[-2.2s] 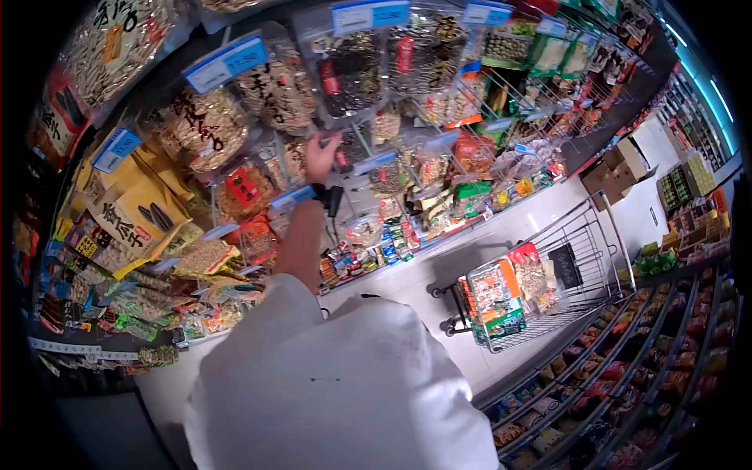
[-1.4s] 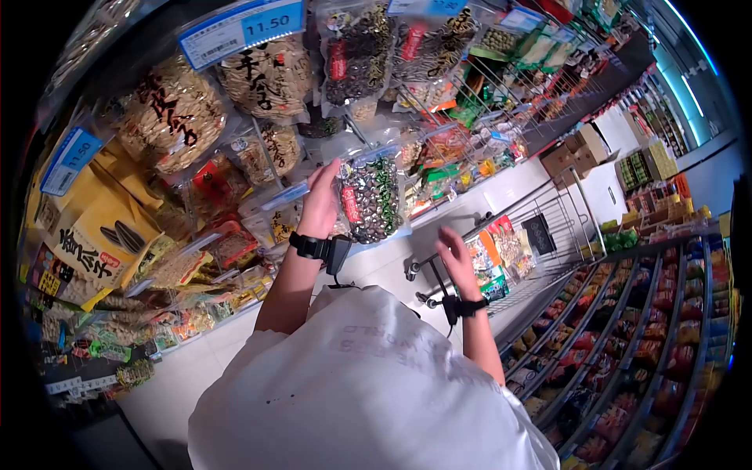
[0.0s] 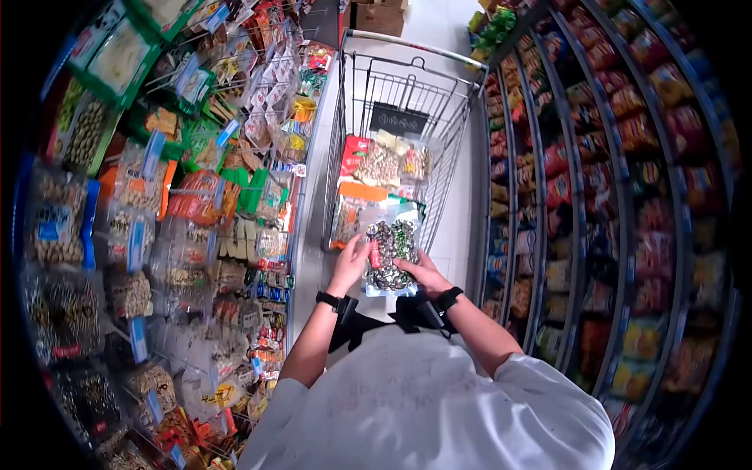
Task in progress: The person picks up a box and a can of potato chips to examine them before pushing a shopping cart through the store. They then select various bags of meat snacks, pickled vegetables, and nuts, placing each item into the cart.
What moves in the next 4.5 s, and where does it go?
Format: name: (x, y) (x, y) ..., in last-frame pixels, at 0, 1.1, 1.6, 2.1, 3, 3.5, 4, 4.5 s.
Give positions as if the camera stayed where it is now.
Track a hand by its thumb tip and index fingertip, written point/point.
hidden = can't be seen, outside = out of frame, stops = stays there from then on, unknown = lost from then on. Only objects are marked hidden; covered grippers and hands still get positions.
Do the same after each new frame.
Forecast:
wire shopping cart: (394, 159) (393, 168) (386, 166) (383, 158) (380, 168) (386, 165) (393, 179) (391, 223)
clear bag of dark seeds with red label: (390, 250) (348, 181) stops
clear bag of pistachios: (378, 166) (373, 166) (376, 160) (376, 162) (371, 196) (368, 217) stops
left hand: (369, 247)/(360, 233) (339, 239)/(337, 240) (333, 238)/(332, 237) (334, 235)/(331, 234) (334, 237)/(331, 237) (334, 236)/(332, 237) (340, 250)/(338, 252) (344, 305)/(343, 306)
right hand: (397, 257)/(400, 245) (379, 159)/(379, 172) (387, 145)/(387, 151) (374, 157)/(380, 139) (348, 164)/(347, 151) (379, 259)/(374, 244) (387, 276)/(383, 270) (389, 326)/(386, 319)

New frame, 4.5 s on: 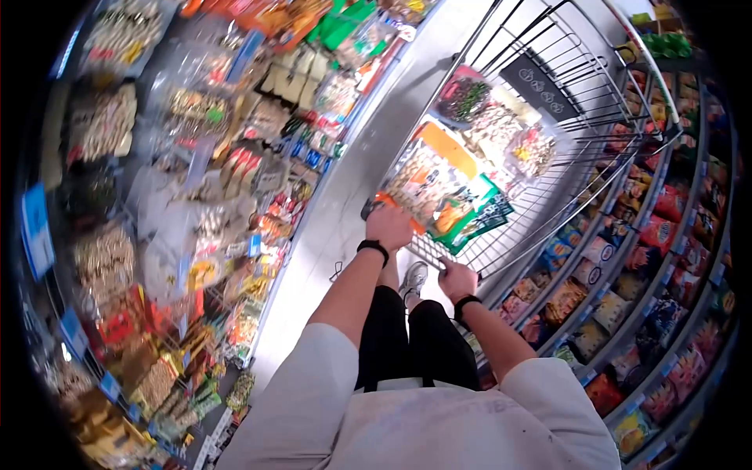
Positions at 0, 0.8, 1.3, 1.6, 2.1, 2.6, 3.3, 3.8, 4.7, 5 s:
wire shopping cart: (499, 147) (492, 108) (492, 108) (475, 130) (495, 150) (492, 136) (517, 144) (517, 144) (492, 133) (493, 127)
clear bag of pale seeds with black lettering: (103, 264) (103, 264) (103, 264) (104, 270) (96, 274) (130, 250) (243, 376) (433, 353) (496, 179) (503, 177)
left hand: (404, 218)/(401, 218) (288, 352)/(288, 348) (156, 340)/(152, 332) (116, 292)/(107, 288) (95, 301)/(95, 285) (139, 277)/(137, 271) (207, 381)/(220, 370) (395, 351)/(398, 325) (485, 173)/(471, 162) (481, 178)/(472, 163)
right hand: (440, 268)/(440, 257) (474, 341)/(475, 335) (486, 306)/(486, 296) (310, 303)/(313, 288) (361, 296)/(360, 288) (403, 280)/(395, 272) (351, 368)/(333, 345) (455, 381)/(446, 343) (498, 237)/(498, 235) (500, 236)/(500, 233)

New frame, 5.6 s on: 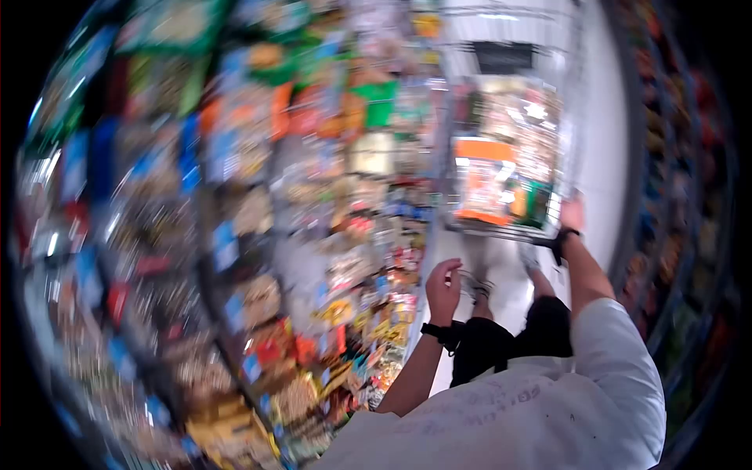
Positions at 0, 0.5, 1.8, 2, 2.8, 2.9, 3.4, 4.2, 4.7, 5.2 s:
wire shopping cart: (508, 123) (505, 107) (505, 107) (505, 107) (505, 107) (505, 107) (505, 107) (504, 131) (520, 209) (508, 265)
clear bag of pale seeds with black lettering: (256, 300) (256, 300) (292, 325) (312, 331) (516, 157) (537, 139) (525, 288) stops
left hand: (453, 267)/(457, 261) (272, 359)/(274, 355) (272, 350)/(275, 345) (289, 369)/(284, 361) (502, 177)/(489, 156) (525, 152)/(513, 132) (517, 179)/(508, 163) (388, 374)/(388, 366) (392, 407)/(390, 401) outside
right hand: (560, 196)/(569, 194) (496, 257)/(498, 250) (328, 309)/(334, 299) (321, 330)/(327, 309) (572, 221)/(566, 226) (618, 247)/(610, 248) (617, 318)/(610, 316) (503, 252)/(504, 234) (513, 327)/(509, 313) unknown

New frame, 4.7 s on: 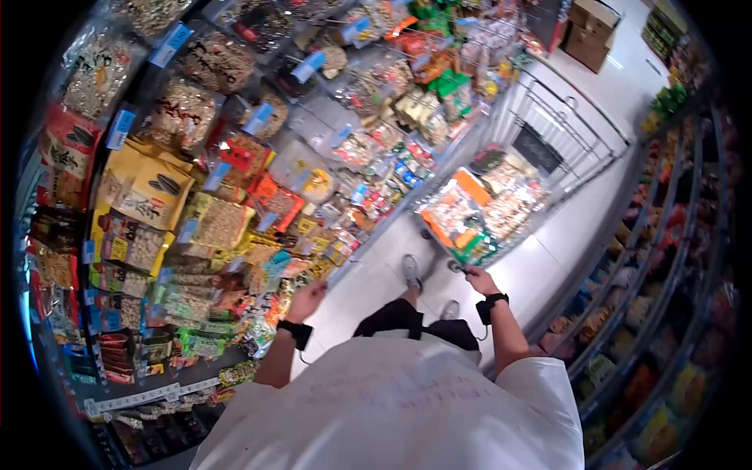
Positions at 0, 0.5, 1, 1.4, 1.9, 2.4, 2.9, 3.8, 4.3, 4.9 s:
wire shopping cart: (515, 182) (495, 211) stops
red and yellow bag of fried snacks: (236, 156) (236, 156) (236, 156) (236, 156) (236, 156) (236, 156) (241, 157) (240, 179) (361, 220) (478, 205)
left hand: (320, 288)/(322, 281) outside unknown

